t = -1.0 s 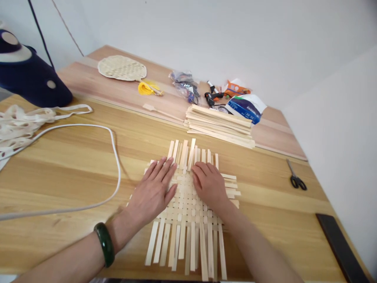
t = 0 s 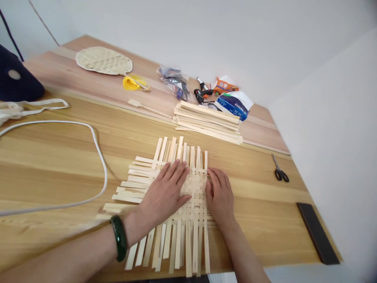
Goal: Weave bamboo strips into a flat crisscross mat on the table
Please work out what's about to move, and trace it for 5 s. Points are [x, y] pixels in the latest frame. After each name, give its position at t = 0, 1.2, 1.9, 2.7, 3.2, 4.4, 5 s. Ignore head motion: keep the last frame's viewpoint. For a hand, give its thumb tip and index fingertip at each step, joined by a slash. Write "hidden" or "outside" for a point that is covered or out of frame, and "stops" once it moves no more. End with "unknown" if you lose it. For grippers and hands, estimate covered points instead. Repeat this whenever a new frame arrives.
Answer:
left hand: [192, 193]/[189, 168] [195, 182]/[189, 167] [196, 181]/[188, 169] [196, 181]/[188, 169] [191, 194]/[189, 172] stops
right hand: [210, 181]/[206, 169] [204, 176]/[200, 167] [205, 176]/[200, 168] [205, 177]/[201, 172] [205, 171]/[204, 172] stops

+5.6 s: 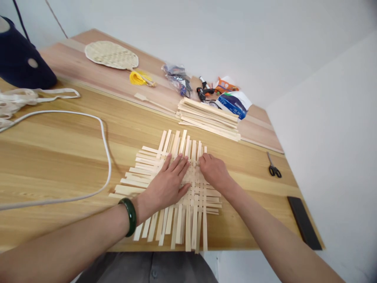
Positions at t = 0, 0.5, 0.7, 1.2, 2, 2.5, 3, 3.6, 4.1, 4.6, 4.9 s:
left hand: [190, 183]/[190, 163] [191, 183]/[189, 163] [191, 183]/[190, 163] [190, 185]/[190, 165] [191, 190]/[191, 170] [182, 176]/[182, 158] [187, 177]/[184, 161] [188, 175]/[184, 160] [180, 179]/[179, 154] [172, 187]/[161, 157] [169, 192]/[163, 159]
right hand: [206, 164]/[201, 164] [205, 160]/[202, 162] [211, 161]/[209, 162] [209, 166]/[209, 169] [210, 165]/[207, 163] [201, 171]/[197, 164] [203, 172]/[193, 163] [202, 173]/[192, 163] [203, 169]/[196, 157] [175, 180]/[184, 161] [203, 184]/[210, 165]

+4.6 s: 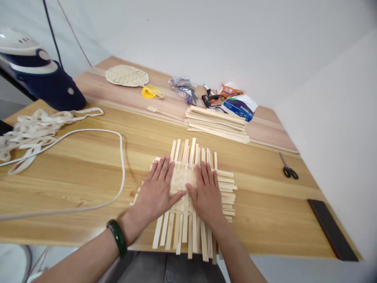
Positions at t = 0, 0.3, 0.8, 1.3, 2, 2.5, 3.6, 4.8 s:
woven bamboo strip mat: [186, 189] [187, 190] [186, 185] [185, 178] stops
left hand: [185, 190]/[174, 162] [183, 194]/[176, 163] [184, 189]/[176, 161] [187, 175]/[177, 151] [186, 173]/[179, 154] [186, 172]/[179, 154] [205, 173]/[204, 156] [207, 170]/[205, 152]
right hand: [188, 184]/[195, 165] [215, 186]/[220, 168] [207, 187]/[217, 171] [209, 166]/[213, 156] [210, 167]/[208, 158] [210, 167]/[208, 159] [213, 164]/[206, 155] [212, 166]/[207, 150]

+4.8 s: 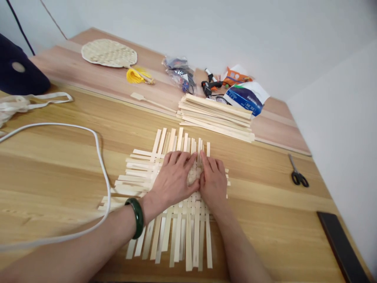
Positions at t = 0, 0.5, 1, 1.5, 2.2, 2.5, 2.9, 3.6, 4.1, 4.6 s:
left hand: [199, 176]/[198, 154] [199, 177]/[199, 155] [189, 177]/[193, 158] [190, 193]/[188, 167] unknown
right hand: [206, 171]/[200, 151] [206, 172]/[200, 150] [217, 169]/[211, 158] [213, 168]/[212, 170] [215, 167]/[214, 170] [215, 167]/[214, 168] [213, 167]/[215, 169] [214, 168]/[215, 172] [216, 167]/[215, 170] [213, 167]/[222, 167]

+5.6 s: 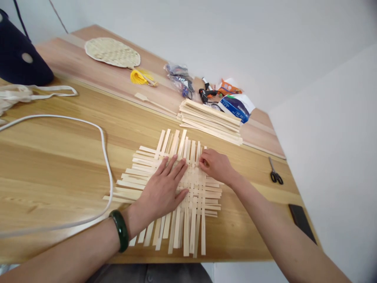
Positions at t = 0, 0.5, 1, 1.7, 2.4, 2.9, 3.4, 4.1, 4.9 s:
right hand: [202, 162]/[202, 166] [201, 161]/[201, 164] [202, 160]/[201, 162] [205, 162]/[203, 162] [189, 158]/[189, 163] [191, 158]/[191, 161] [191, 156]/[191, 159] [210, 176]/[205, 168] [204, 173]/[199, 162]

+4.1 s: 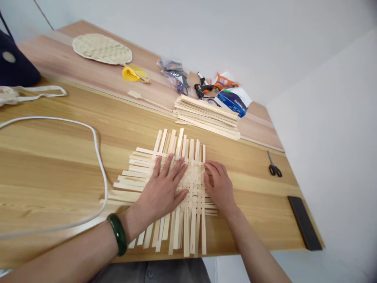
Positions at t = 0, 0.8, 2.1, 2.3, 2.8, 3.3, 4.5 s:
left hand: [189, 190]/[189, 165] [192, 182]/[192, 159] [181, 185]/[172, 158] [179, 186]/[169, 159] [171, 182]/[167, 153] [168, 185]/[163, 157] [158, 214]/[160, 177]
right hand: [207, 173]/[203, 165] [202, 169]/[196, 159] [202, 170]/[197, 159] [186, 176]/[191, 157] [210, 176]/[222, 156] [202, 184]/[210, 165] [211, 206]/[221, 182]

